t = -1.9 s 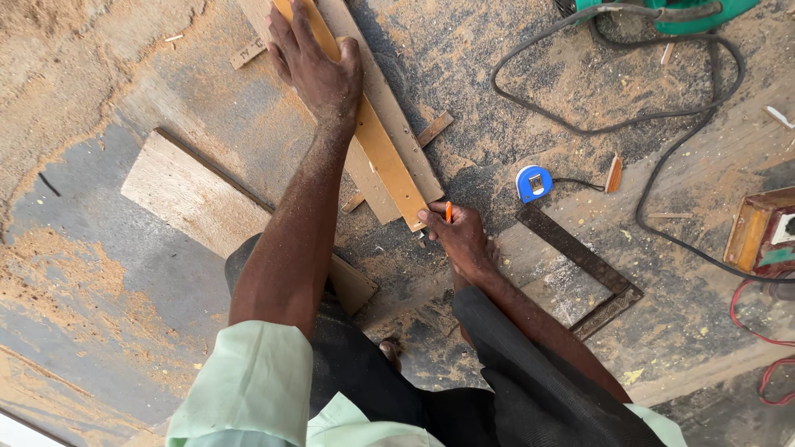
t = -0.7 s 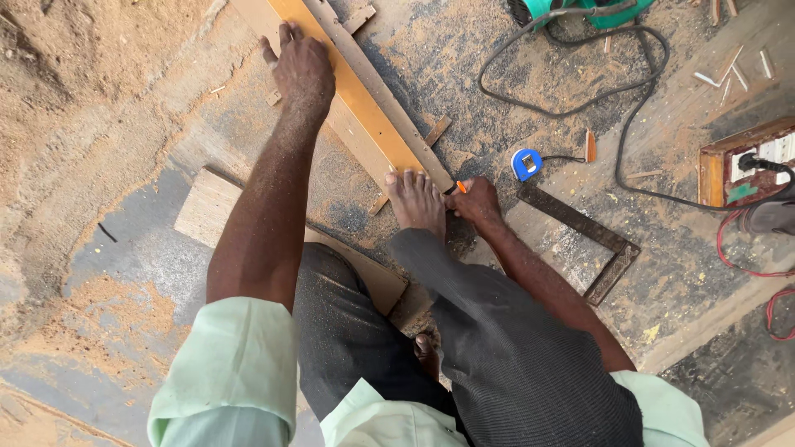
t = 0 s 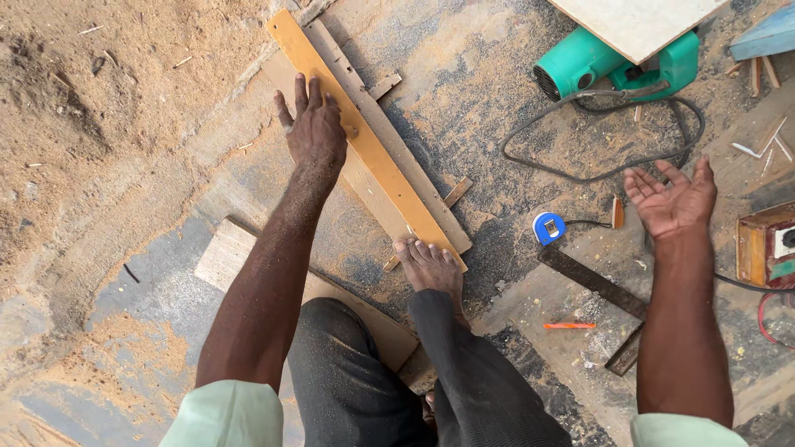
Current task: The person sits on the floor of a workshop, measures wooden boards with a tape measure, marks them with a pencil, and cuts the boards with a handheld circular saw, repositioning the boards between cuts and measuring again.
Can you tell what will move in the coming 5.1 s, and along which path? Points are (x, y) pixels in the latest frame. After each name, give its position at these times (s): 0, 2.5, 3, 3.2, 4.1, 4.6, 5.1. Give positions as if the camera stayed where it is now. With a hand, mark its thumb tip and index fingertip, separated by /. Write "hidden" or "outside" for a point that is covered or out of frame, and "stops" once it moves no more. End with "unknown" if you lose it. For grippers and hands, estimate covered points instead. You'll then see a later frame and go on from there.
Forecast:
yellow wooden straightedge: (366, 143) (384, 151) (370, 120) (374, 127) (377, 137) (377, 134) (386, 127)
green circular saw with plywood base: (621, 50) (547, 259) (533, 243) (524, 229) (474, 157) (461, 134) (442, 85)
left hand: (340, 123)/(323, 90) (352, 103)/(326, 87) (344, 92)/(302, 22) (341, 87)/(296, 10) (356, 113)/(310, 43) (360, 113)/(312, 40) (357, 104)/(319, 33)
right hand: (703, 149)/(654, 160) (559, 304)/(570, 266) (544, 279)/(552, 241) unknown

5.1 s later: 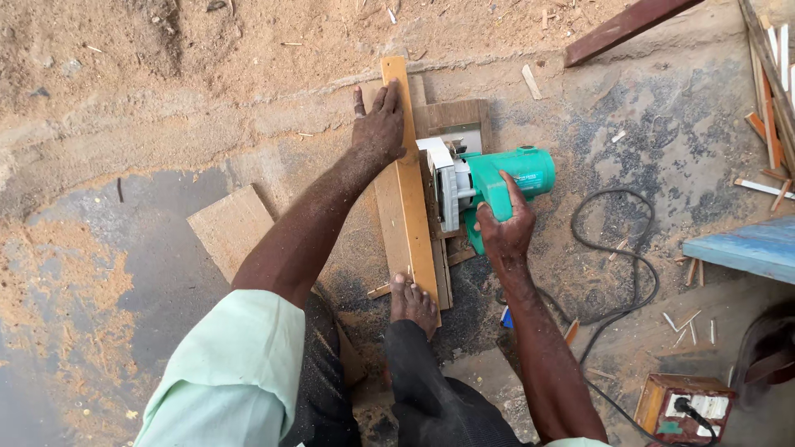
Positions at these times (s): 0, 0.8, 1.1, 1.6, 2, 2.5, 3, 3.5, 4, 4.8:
yellow wooden straightedge: (412, 186) (414, 177) (413, 176) (412, 174) (412, 180) (408, 187) (409, 189) (408, 187) (414, 221) (262, 221)
green circular saw with plywood base: (484, 180) (472, 145) (473, 144) (475, 126) (475, 103) (466, 41) (551, 165) (616, 208) stops
long thin wood offcut strip: hidden hidden hidden hidden hidden (434, 212) (434, 212) (434, 212) (434, 212) (460, 196)
left hand: (398, 157)/(397, 92) (408, 139)/(405, 82) (407, 136)/(405, 79) (404, 140)/(404, 84) (403, 156)/(400, 99) (394, 168)/(391, 104) (393, 166)/(388, 100) (392, 159)/(386, 106) (425, 169)/(398, 114) (374, 219)/(379, 240)
right hand: (483, 205)/(499, 171) (492, 160)/(507, 122) (491, 159)/(504, 122) (489, 141)/(501, 106) (481, 114)/(496, 80) (462, 20)/outside (602, 183)/(596, 166) (636, 231)/(619, 221) (510, 279)/(507, 277) (450, 277)/(441, 274)

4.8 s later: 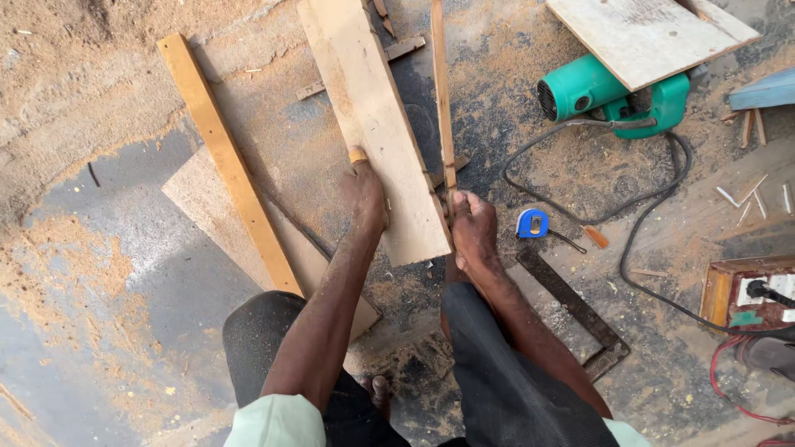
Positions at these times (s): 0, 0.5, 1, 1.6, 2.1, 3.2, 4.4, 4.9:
yellow wooden straightedge: (231, 168) (231, 168) (231, 168) (231, 168) (231, 168) (236, 179) (104, 275) (104, 275)
tan painted board with two bare bands: (373, 124) (356, 130) (331, 136) (331, 147) (365, 127) (375, 161) (365, 140) (363, 121)
long thin wood offcut strip: (442, 97) (752, 27) hidden hidden hidden hidden hidden hidden
short pointed wood scrap: (383, 15) (383, 15) (383, 15) outside outside stops
left hand: (358, 149)/(373, 175) (340, 146)/(374, 151) (331, 163)/(370, 169) (323, 197)/(357, 207) (325, 164)/(319, 189) (271, 160)/(201, 134) (283, 199)/(264, 164) (265, 164)/(249, 158)
right hand: (451, 193)/(443, 195) (749, 114)/(719, 88) (405, 203)/(391, 177) outside (398, 143)/(404, 126) (506, 130)/(510, 110) (498, 93)/(503, 81) (490, 49)/(493, 59)

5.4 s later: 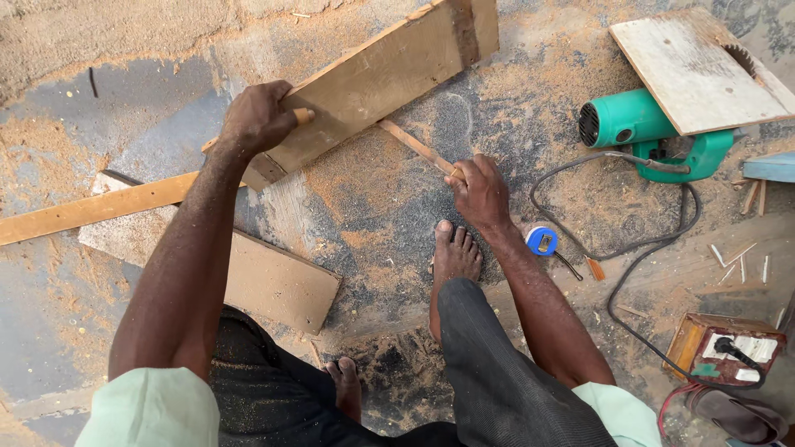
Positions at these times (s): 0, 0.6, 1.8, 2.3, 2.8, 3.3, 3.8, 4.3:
tan painted board with two bare bands: (370, 84) (343, 72) (382, 138) (400, 133) (407, 132) (348, 162) (345, 156) (356, 124)
thin wooden support batten: (420, 148) (362, 200) stops
left hand: (312, 116)/(292, 111) (283, 125)/(273, 120) (326, 197)/(318, 150) (258, 163)/(254, 152) (263, 159)/(262, 153) (138, 195)/(178, 199) (134, 194)/(175, 211) (235, 158)/(217, 152)
right hand: (445, 180)/(456, 166) (445, 58)/(462, 41) (510, 117)/(512, 90) (529, 95)/(524, 80) (537, 97)/(531, 80) (502, 122)/(514, 94) (518, 117)/(548, 76) (477, 83)/(487, 58)

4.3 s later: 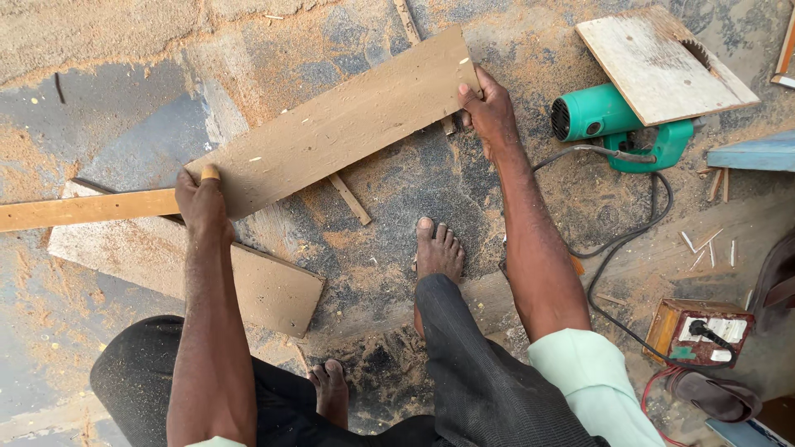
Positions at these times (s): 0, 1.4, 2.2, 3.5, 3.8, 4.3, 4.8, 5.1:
orange pencil: hidden hidden (481, 376) (423, 114) (427, 110) (426, 107) stops
blue tape measure: hidden (377, 233) (298, 266) (233, 165) (238, 169) (189, 191) (180, 187) (177, 185)
left hand: (211, 162)/(193, 157) (390, 208)/(380, 200) (281, 243)/(280, 243) (260, 163)/(253, 161) (262, 164)/(255, 163) (217, 186)/(213, 180) (209, 180)/(211, 169) (212, 179)/(211, 171)
right hand: (451, 81)/(459, 57) (389, 229)/(380, 211) (518, 332)/(530, 327) (408, 124)/(431, 132) (412, 121)/(433, 127) (413, 118)/(433, 124) stops

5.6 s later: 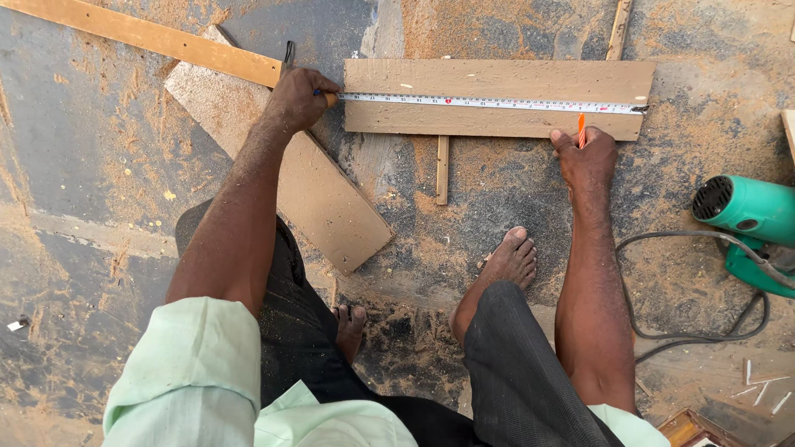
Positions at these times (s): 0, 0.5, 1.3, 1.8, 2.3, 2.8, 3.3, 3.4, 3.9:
tan painted board with two bare bands: (497, 98) (497, 98) (497, 98) (494, 95) (478, 84) (494, 147) (494, 143) (487, 141) (486, 143)
orange pencil: (581, 130) (610, 145) (664, 131) (595, 161) (567, 164) (651, 179) (642, 191) (641, 189) (659, 186)
blue tape measure: (318, 93) (312, 94) (411, 193) (405, 159) (377, 152) hidden hidden hidden (337, 165)
thin wooden support batten: (619, 32) (619, 32) (619, 32) (619, 32) (566, 145) (568, 66) stops
left hand: (335, 96)/(341, 86) (338, 104)/(336, 97) (401, 143)/(408, 148) (392, 110)/(396, 124) (364, 104)/(366, 114) (371, 105)/(390, 93) (344, 103)/(384, 89) (340, 105)/(381, 94) (307, 113)/(319, 92)
right hand: (552, 133)/(564, 147) (580, 141)/(584, 153) (626, 128)/(641, 121) (571, 159)/(590, 170) (542, 168)/(566, 164) (645, 158)/(624, 158) (620, 175)/(624, 184) (617, 177)/(621, 182) (634, 165)/(636, 150)

